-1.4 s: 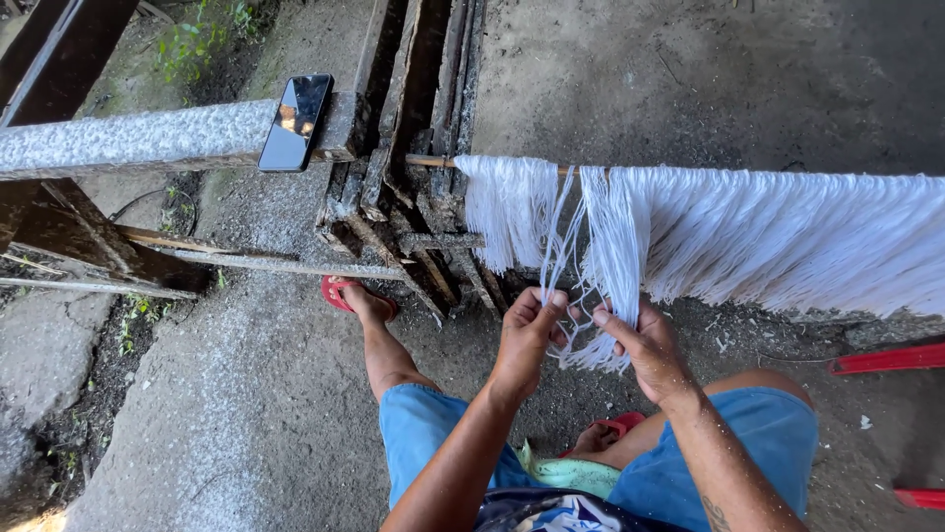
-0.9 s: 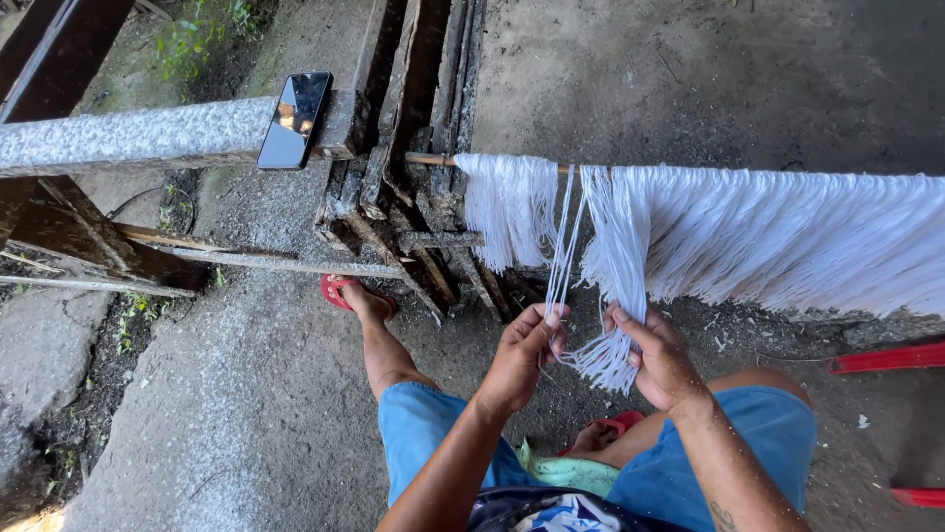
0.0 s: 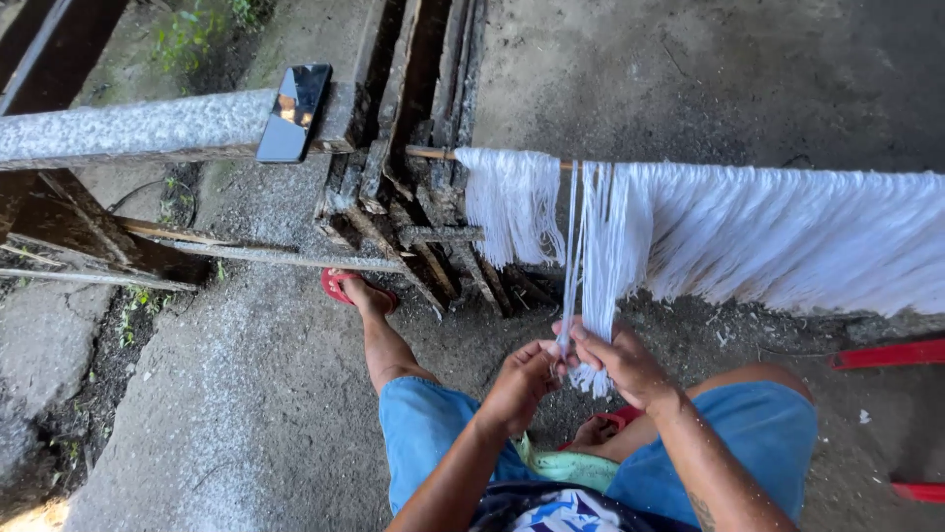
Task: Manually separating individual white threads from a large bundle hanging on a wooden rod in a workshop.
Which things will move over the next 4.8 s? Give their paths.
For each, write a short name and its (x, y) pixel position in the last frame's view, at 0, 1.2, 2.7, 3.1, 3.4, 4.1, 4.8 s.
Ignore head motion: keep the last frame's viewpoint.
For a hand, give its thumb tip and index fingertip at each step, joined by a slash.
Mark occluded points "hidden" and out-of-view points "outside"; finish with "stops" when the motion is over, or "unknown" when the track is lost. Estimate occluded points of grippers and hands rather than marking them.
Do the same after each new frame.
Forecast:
bunch of white threads: (602, 266) (602, 246) (604, 246) (603, 250) (607, 255) (543, 212) (569, 225)
left hand: (557, 346)/(563, 356) (596, 296)/(590, 289) (609, 318)/(594, 317) (603, 332)/(603, 345) (607, 373)/(609, 392) (530, 184)/(538, 150) (557, 178)/(537, 156)
right hand: (574, 329)/(555, 334) (617, 295)/(618, 287) (620, 297)/(617, 298) (638, 293)/(640, 301) (616, 306)/(592, 317) (564, 221)/(576, 193) (590, 186)/(587, 173)

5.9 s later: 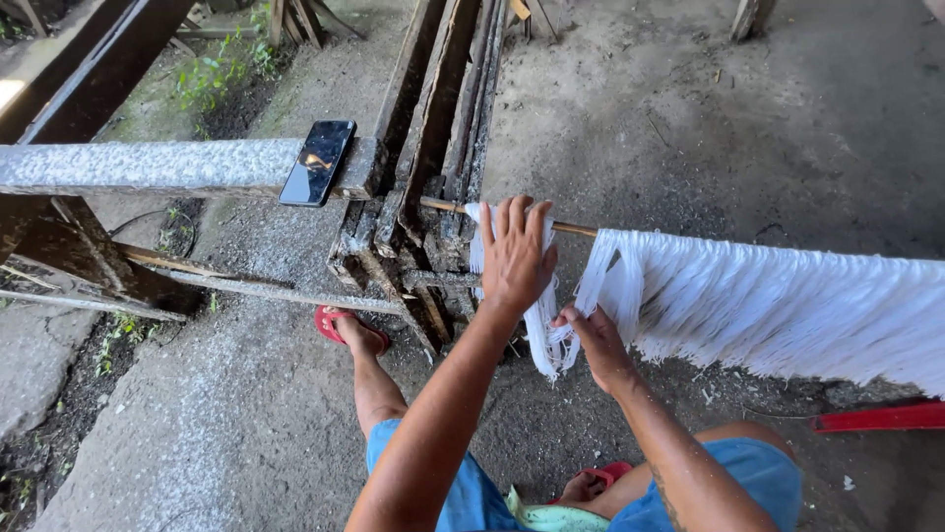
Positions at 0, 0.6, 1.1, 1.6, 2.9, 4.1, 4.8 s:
bunch of white threads: (588, 296) (614, 287) (595, 293) (611, 300) (604, 307) stops
left hand: (551, 246)/(547, 207) (530, 289)/(507, 277) (545, 317)/(534, 324) (599, 336)/(596, 351) (605, 363)/(602, 377) (594, 370)/(587, 382) (576, 360)/(577, 365)
right hand: (568, 309)/(562, 313) (608, 324)/(589, 339) (571, 357)/(563, 382) (576, 398)/(554, 400) (597, 394)/(596, 414) (593, 355)/(590, 356) (630, 357)/(611, 359)

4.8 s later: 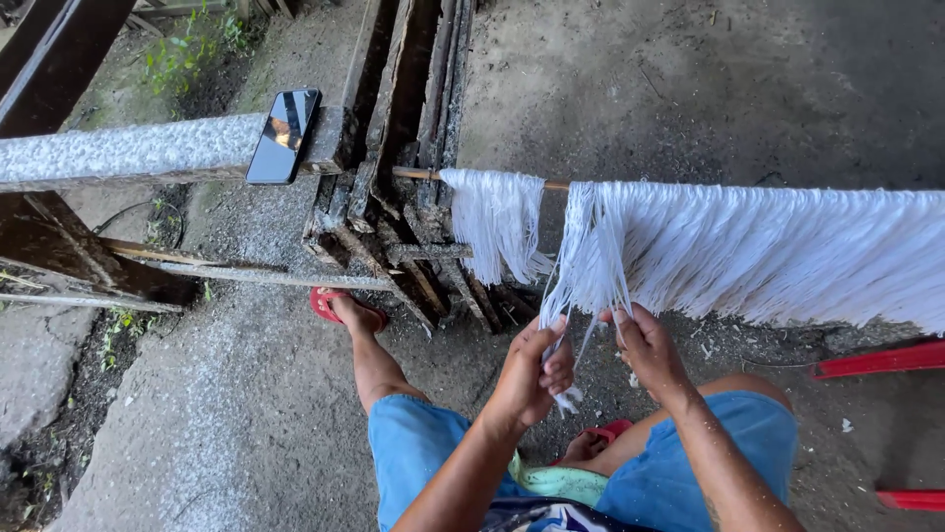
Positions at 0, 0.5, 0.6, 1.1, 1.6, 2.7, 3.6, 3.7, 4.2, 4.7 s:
left hand: (564, 322)/(566, 327) (576, 341)/(572, 342) (574, 342)/(570, 344) (567, 332)/(562, 335) (565, 353)/(571, 366) (543, 315)/(547, 319) (538, 313)/(534, 313) (539, 316)/(539, 317) (564, 320)/(561, 329) (567, 308)/(563, 317)
right hand: (621, 316)/(602, 318) (603, 328)/(597, 338) (601, 327)/(596, 335) (592, 314)/(583, 317) (609, 309)/(592, 318) (580, 321)/(571, 359) (593, 306)/(591, 308) (610, 302)/(600, 303) (606, 292)/(608, 293) (566, 297)/(578, 304)

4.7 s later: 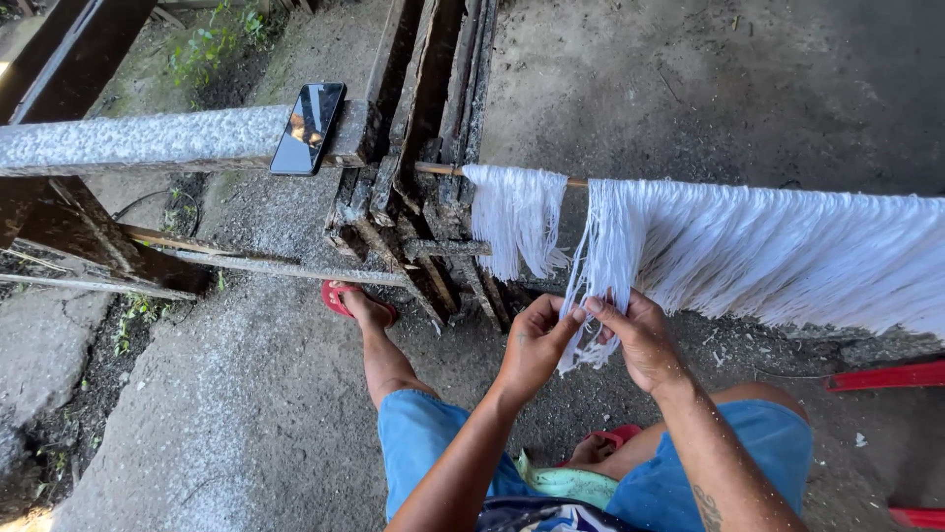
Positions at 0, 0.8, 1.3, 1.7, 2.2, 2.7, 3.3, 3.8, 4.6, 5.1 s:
left hand: (585, 309)/(580, 318) (572, 311)/(580, 327) (613, 307)/(604, 317) (581, 322)/(576, 329) (591, 327)/(583, 331) (581, 318)/(578, 325) (571, 317)/(570, 320) (591, 341)/(586, 359) (539, 326)/(549, 338) (570, 329)/(569, 335)
right hand: (584, 298)/(595, 305) (614, 296)/(625, 304) (592, 328)/(600, 336) (602, 313)/(606, 316) (584, 311)/(589, 319) (594, 308)/(591, 317) (628, 306)/(620, 308) (604, 296)/(586, 312) (619, 301)/(625, 303) (570, 316)/(570, 323)

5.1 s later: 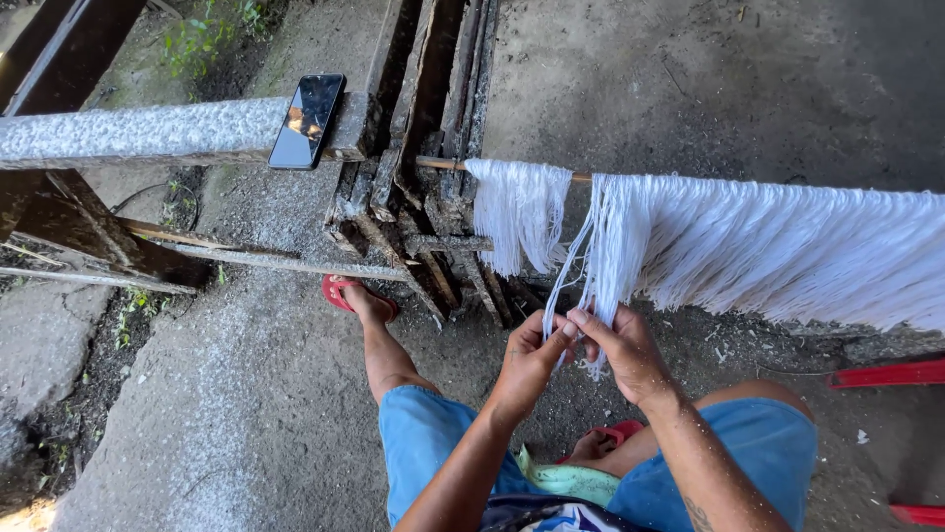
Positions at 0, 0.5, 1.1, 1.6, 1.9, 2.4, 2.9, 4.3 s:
bunch of white threads: (611, 259) (613, 258) (613, 258) (614, 258) (616, 259) (614, 259) (620, 245) (583, 216)
left hand: (573, 325)/(571, 331) (542, 328)/(553, 343) (572, 319)/(572, 328) (558, 336)/(574, 351) (570, 333)/(576, 352) (603, 388)/(613, 409) (535, 269)/(528, 267) (524, 185)/(519, 167)
right hand: (572, 313)/(572, 319) (627, 301)/(627, 312) (575, 312)/(576, 309) (592, 320)/(590, 316) (578, 318)/(581, 317) (600, 322)/(598, 338) (651, 349)/(676, 332) (610, 187)/(607, 181)

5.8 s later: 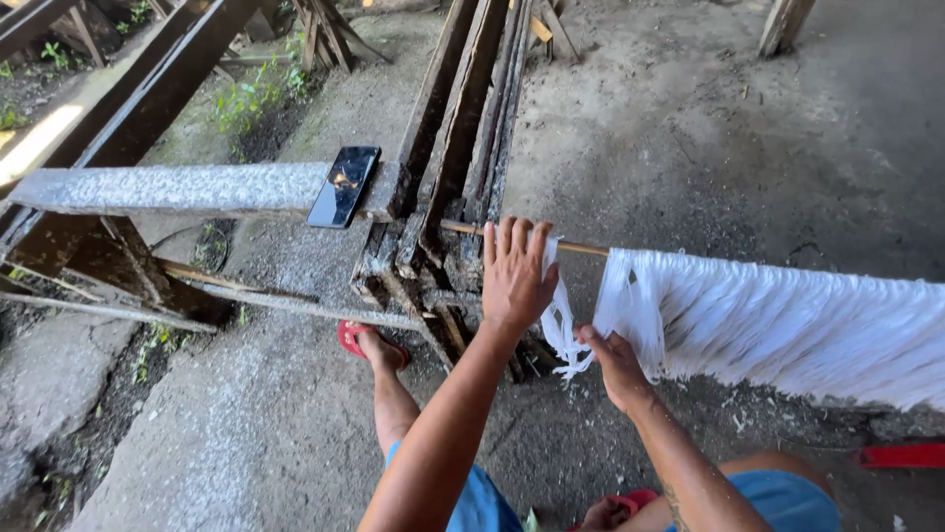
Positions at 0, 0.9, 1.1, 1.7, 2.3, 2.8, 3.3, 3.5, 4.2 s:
bunch of white threads: (605, 310) (629, 336) (627, 322) (618, 333) (610, 323) stops
left hand: (554, 269)/(546, 227) (552, 326)/(527, 304) (612, 347)/(618, 341) (546, 316)/(557, 327) (586, 368)/(592, 391) (612, 357)/(603, 359) (623, 375)/(608, 372) (614, 371)/(605, 373) (608, 371)/(602, 384)
right hand: (584, 325)/(579, 340) (621, 419)/(604, 451) (598, 409)/(573, 436) (659, 345)/(658, 353) (603, 344)/(599, 365) (588, 381)/(590, 421) (611, 359)/(613, 360) (624, 359)/(624, 361) (619, 351)/(611, 350)

